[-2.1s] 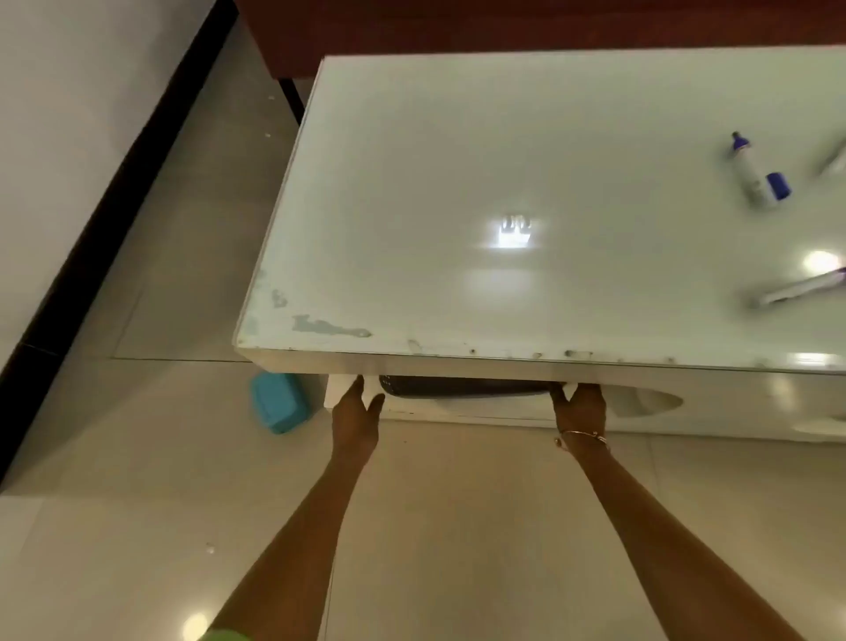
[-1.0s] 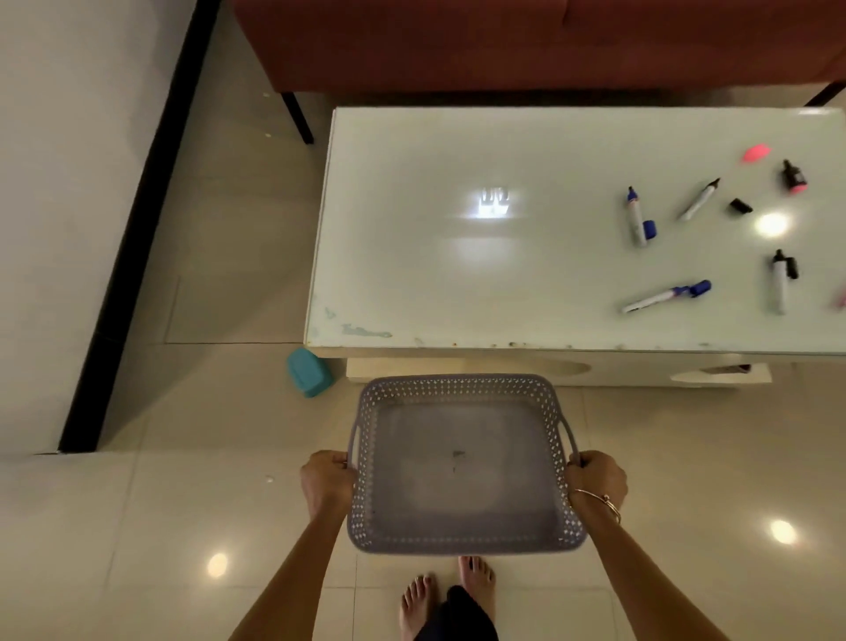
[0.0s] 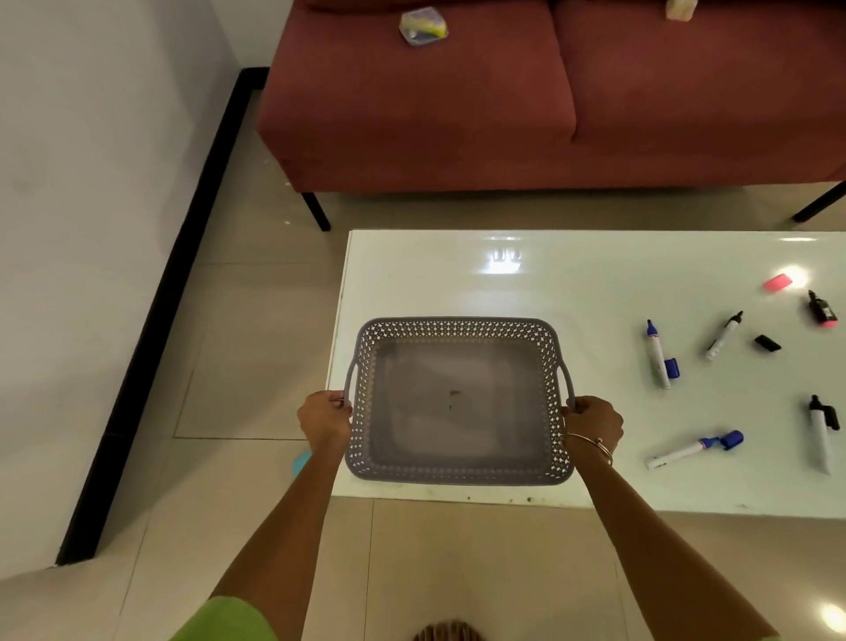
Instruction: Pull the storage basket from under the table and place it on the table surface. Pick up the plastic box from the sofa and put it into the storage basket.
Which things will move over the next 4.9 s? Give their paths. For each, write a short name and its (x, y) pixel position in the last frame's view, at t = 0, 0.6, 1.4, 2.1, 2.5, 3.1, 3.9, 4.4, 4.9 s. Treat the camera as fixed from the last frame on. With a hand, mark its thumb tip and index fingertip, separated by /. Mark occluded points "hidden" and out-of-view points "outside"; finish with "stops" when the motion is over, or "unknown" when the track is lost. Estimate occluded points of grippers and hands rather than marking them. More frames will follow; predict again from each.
square box with blue-gray lid: (423, 26) (423, 26) (423, 26) (423, 26) (423, 26) (422, 22) (485, 65) (439, 342) (402, 359)
left hand: (349, 410)/(347, 400) (368, 405)/(343, 355) (118, 222)/(108, 174) (261, 4)/outside outside (373, 26)/(374, 14) (452, 42)/(478, 35) (452, 252)/(493, 234) (441, 276)/(481, 264)
right hand: (571, 411)/(566, 407) (420, 399)/(447, 348) (183, 217)/(238, 188) (299, 21)/(339, 1) (382, 32)/(409, 9) (420, 40)/(429, 31) (486, 85)/(494, 92) (424, 379)/(415, 362) (391, 379)/(381, 377)

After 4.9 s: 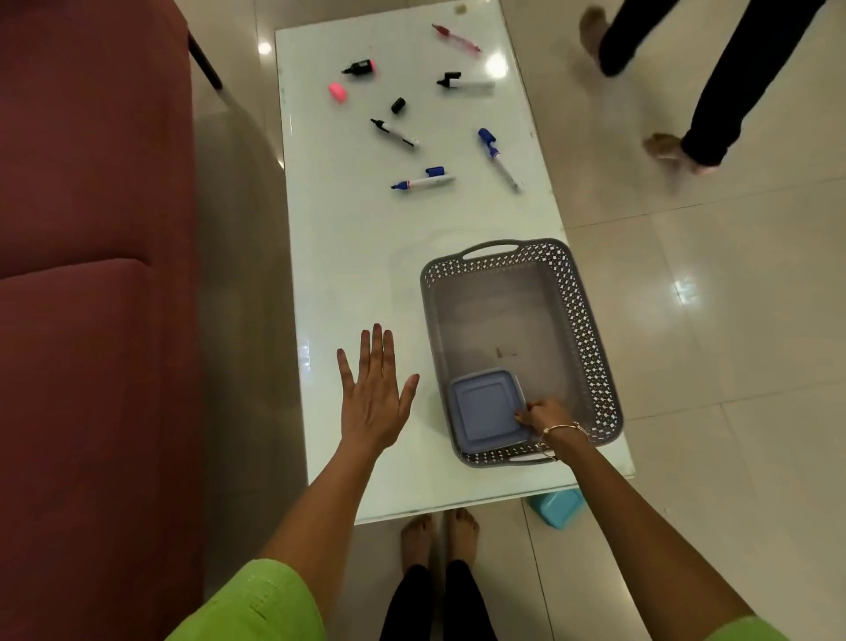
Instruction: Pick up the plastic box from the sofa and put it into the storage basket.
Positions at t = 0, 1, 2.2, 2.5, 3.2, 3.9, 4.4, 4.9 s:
small box with pink lid: outside outside outside outside outside (54, 38) (388, 169) (486, 334)
left hand: (415, 372)/(385, 332) (420, 368)/(391, 323) outside outside outside (0, 61)/outside (323, 128)/(327, 90) (456, 273)/(478, 233)
right hand: (514, 417)/(519, 426) (442, 369)/(461, 328) outside/(36, 111) outside outside (58, 20)/(77, 35) (411, 155)/(410, 166) (506, 328)/(496, 337)

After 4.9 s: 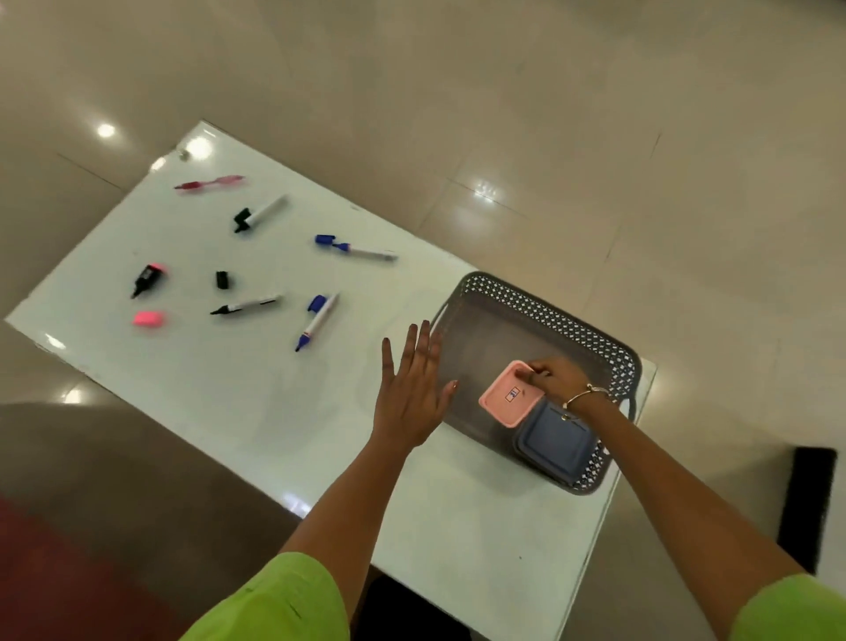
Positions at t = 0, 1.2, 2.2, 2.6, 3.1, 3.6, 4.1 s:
small box with pink lid: (512, 394) (502, 417) stops
teal box with white lid: (619, 422) (619, 422) (619, 422) (619, 422) (620, 408) (735, 356) (618, 351)
left hand: (453, 378)/(433, 332) (530, 424)/(519, 373) (753, 481)/(717, 437) (633, 451)/(612, 425) (617, 449)/(600, 421) (746, 394)/(723, 355) (581, 416)/(539, 385)
right hand: (516, 373)/(518, 387) (543, 422)/(563, 380) (777, 456)/(765, 417) (623, 440)/(639, 411) (609, 431)/(625, 407) (750, 362)/(739, 338) (594, 341)/(587, 330)

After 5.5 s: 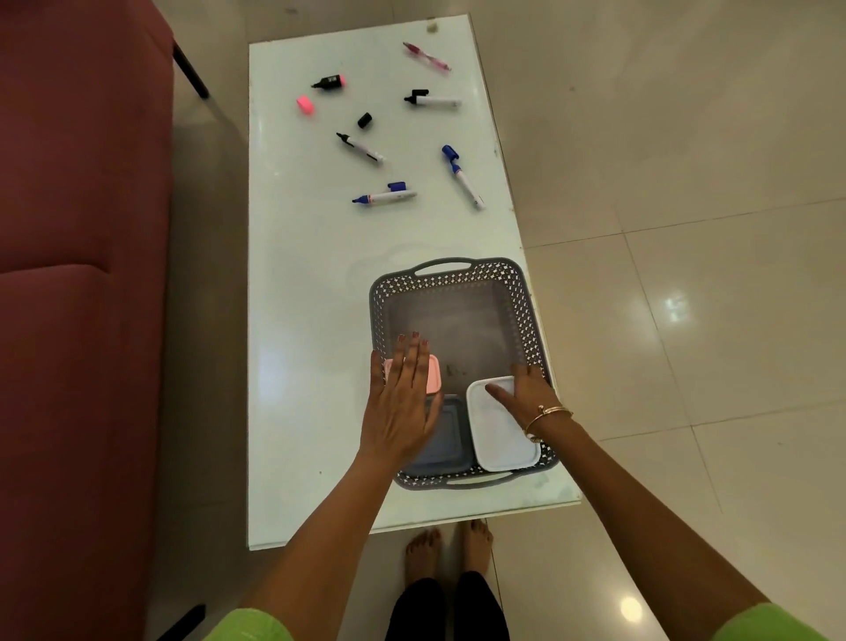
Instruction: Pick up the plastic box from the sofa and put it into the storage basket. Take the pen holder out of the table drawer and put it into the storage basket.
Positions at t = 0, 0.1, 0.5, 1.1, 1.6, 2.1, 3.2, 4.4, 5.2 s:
brown compartment pen holder: hidden hidden hidden hidden hidden hidden (480, 137) (486, 304) (479, 326)
left hand: (438, 389)/(422, 342) (446, 392)/(427, 344) (514, 358)/(480, 312) (553, 227)/(508, 199) (498, 115)/(453, 119) (561, 73)/(528, 96) (492, 155)/(492, 157) (526, 327)/(522, 337) (478, 261)/(445, 259)
right hand: (490, 385)/(514, 370) (486, 382)/(511, 357) (516, 355)/(521, 310) (574, 200)/(548, 166) (505, 98)/(471, 88) (551, 73)/(542, 86) (495, 123)/(493, 123) (495, 260)/(486, 258) (452, 212)/(454, 210)

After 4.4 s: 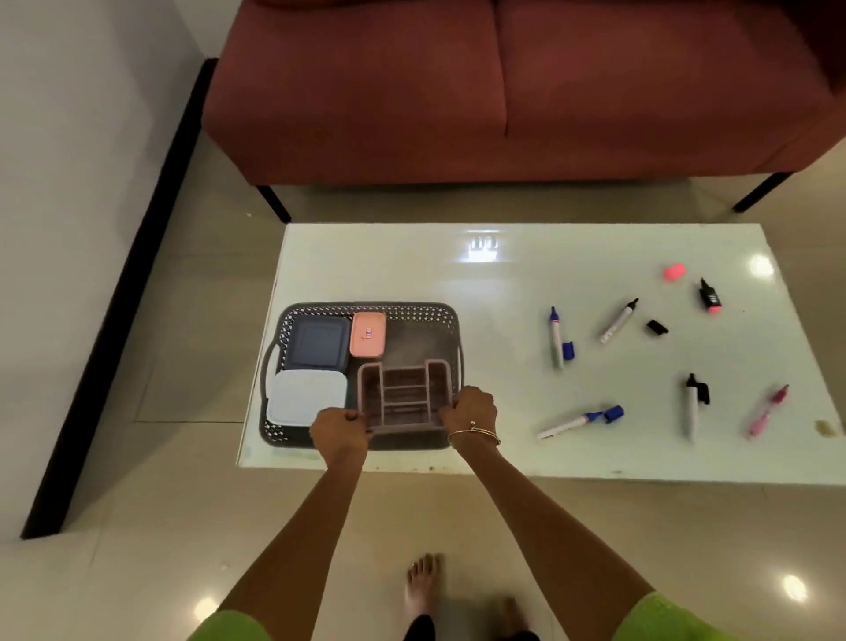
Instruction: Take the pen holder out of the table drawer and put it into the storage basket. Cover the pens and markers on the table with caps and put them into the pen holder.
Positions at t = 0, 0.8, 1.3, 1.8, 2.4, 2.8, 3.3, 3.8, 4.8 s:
white marker with blue tip: (568, 426) (568, 426) (568, 426) (573, 421) (551, 414) (537, 416) (504, 410) (431, 381) (430, 378)
blue marker cap: (613, 414) (613, 414) (614, 415) (629, 415) (595, 406) (571, 410) (544, 399) (506, 385) (437, 358)
blue marker cap: (568, 350) (568, 350) (568, 350) (568, 350) (568, 350) (568, 350) (568, 350) (568, 350) (589, 343)
left hand: (369, 424)/(363, 420) (438, 387)/(447, 358) (597, 472)/(577, 445) (575, 422)/(568, 417) (550, 416)/(550, 407) (540, 421)/(536, 411) (508, 415)/(504, 396) (399, 393)/(393, 360) (571, 333)/(553, 335)
right hand: (442, 409)/(451, 406) (499, 374)/(507, 382) (627, 444)/(618, 416) (632, 422)/(628, 414) (603, 412)/(592, 401) (578, 412)/(565, 407) (528, 404)/(520, 400) (440, 371)/(430, 361) (580, 341)/(588, 339)

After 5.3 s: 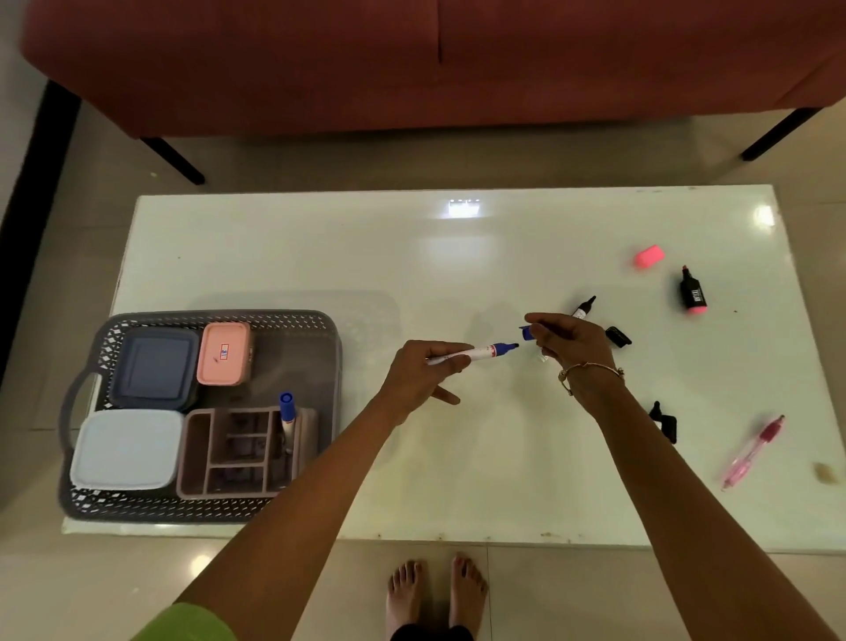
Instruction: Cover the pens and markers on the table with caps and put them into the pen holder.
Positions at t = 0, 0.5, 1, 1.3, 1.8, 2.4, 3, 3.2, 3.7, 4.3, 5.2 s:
white marker with blue tip: (473, 353) (463, 357) (448, 364) (315, 424) (299, 436) (285, 448) stops
blue marker cap: (529, 332) (511, 347) (490, 354) (349, 407) (315, 417) (284, 426) stops
white marker with black tip: (575, 320) (575, 320) (575, 320) (575, 320) (575, 320) (569, 325) (547, 340) (523, 340) (469, 342) (268, 456) (278, 459)
black marker cap: (617, 337) (617, 337) (617, 337) (617, 337) (617, 337) (613, 340) (600, 315) (578, 318) (503, 319) (292, 428) (265, 446)
left hand: (466, 359)/(472, 346) (459, 363)/(466, 350) (447, 370)/(451, 355) (294, 340)/(300, 306) (351, 329)/(369, 303) (571, 356)/(552, 340) (521, 351)/(521, 353) (497, 353)/(498, 353) (446, 360)/(445, 356) (201, 408)/(205, 371) (645, 444)/(626, 421)
right hand: (534, 329)/(527, 316) (512, 343)/(503, 333) (490, 350)/(483, 341) (324, 419)/(330, 398) (384, 430)/(375, 399) (609, 342)/(608, 333) (610, 316)/(612, 302) (587, 318)/(588, 304) (513, 314)/(513, 300) (254, 450)/(250, 427) (673, 431)/(673, 399)

